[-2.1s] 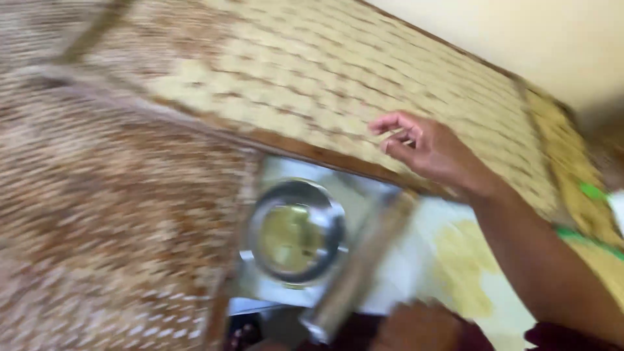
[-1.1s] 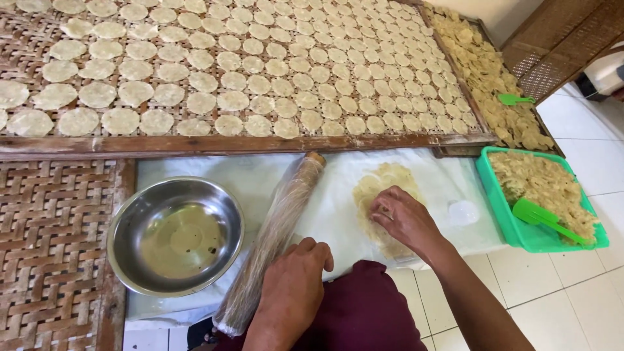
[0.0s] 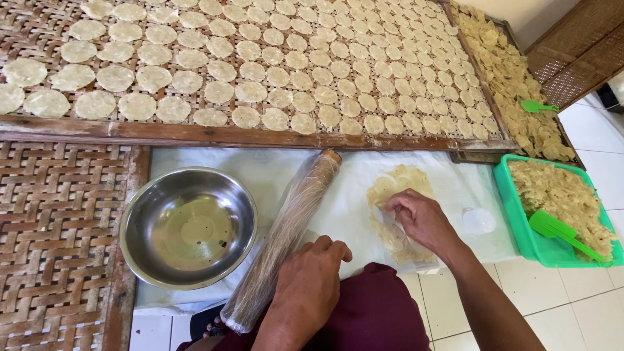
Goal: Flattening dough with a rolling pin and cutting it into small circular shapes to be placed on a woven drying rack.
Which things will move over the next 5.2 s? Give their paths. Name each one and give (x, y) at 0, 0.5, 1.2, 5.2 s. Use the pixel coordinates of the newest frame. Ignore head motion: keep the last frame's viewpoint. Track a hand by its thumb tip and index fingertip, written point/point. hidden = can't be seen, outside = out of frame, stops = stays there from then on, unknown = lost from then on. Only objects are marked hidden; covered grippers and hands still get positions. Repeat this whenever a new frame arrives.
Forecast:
thin round dough disc: (388, 210) (393, 204) (403, 200) hidden
left hand: (324, 272)/(343, 261) (325, 272)/(346, 262) (325, 277)/(346, 266) (364, 235)/(359, 232)
right hand: (403, 213)/(389, 211) (400, 207)/(404, 200) (416, 205)/(418, 192) (143, 36)/(85, 7)

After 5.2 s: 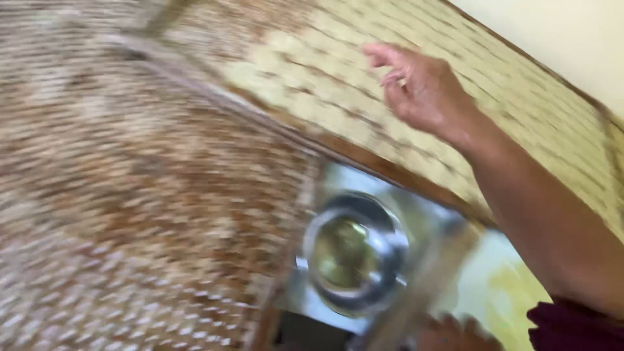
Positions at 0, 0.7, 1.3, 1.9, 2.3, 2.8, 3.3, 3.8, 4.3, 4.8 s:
left hand: (483, 337)/(468, 326) outside outside (465, 349)/(485, 345) outside/(487, 346) outside/(484, 343) outside/(482, 346) outside/(482, 347) outside/(483, 347) outside/(478, 348)
right hand: (397, 83)/(367, 46) (557, 319)/(553, 309) (538, 326)/(512, 296) (542, 327)/(526, 314) outside/(570, 338) (512, 333)/(512, 314) outside outside outside outside

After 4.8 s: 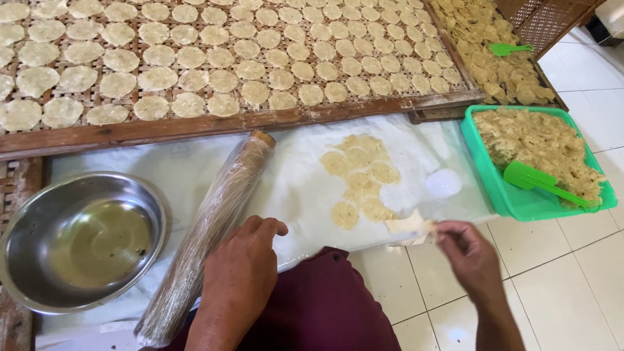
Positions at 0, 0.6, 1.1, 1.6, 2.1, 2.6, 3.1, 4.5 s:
thin round dough disc: (375, 210) (375, 210) (375, 210) (375, 210) (375, 210) (375, 210) (375, 210) (394, 199)
large ragged dough scrap: (409, 227) (427, 192) (393, 197) (416, 199) (420, 196) (421, 188) (418, 184) hidden
right hand: (439, 242)/(438, 231) (441, 193)/(440, 186) (388, 233)/(394, 221) (432, 199)/(430, 192) (436, 190)/(438, 182) (459, 196)/(441, 166) (384, 224)/(387, 218) (406, 204)/(403, 181)

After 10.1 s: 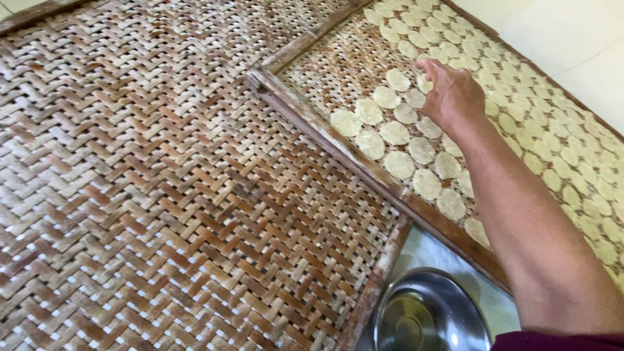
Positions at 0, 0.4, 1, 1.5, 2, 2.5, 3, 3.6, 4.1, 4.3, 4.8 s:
right hand: (442, 95)/(421, 63) (608, 288)/(582, 247) outside outside outside outside outside outside outside outside outside

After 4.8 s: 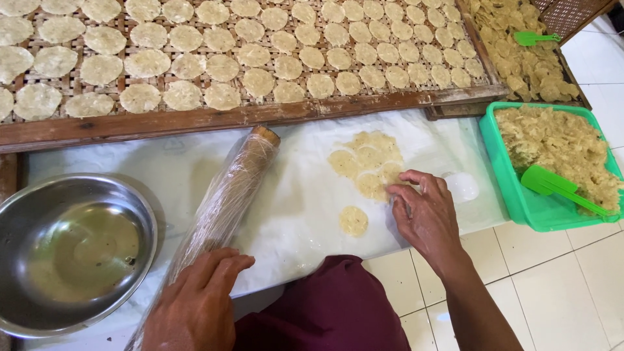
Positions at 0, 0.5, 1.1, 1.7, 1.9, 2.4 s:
pale jagged dough scrap: (387, 193) (417, 205) (430, 196) stops
right hand: (398, 203)/(391, 191) (423, 217)/(422, 206) (441, 210)/(447, 189) (444, 208)/(446, 194) (447, 207)/(440, 192) (462, 210)/(449, 190)

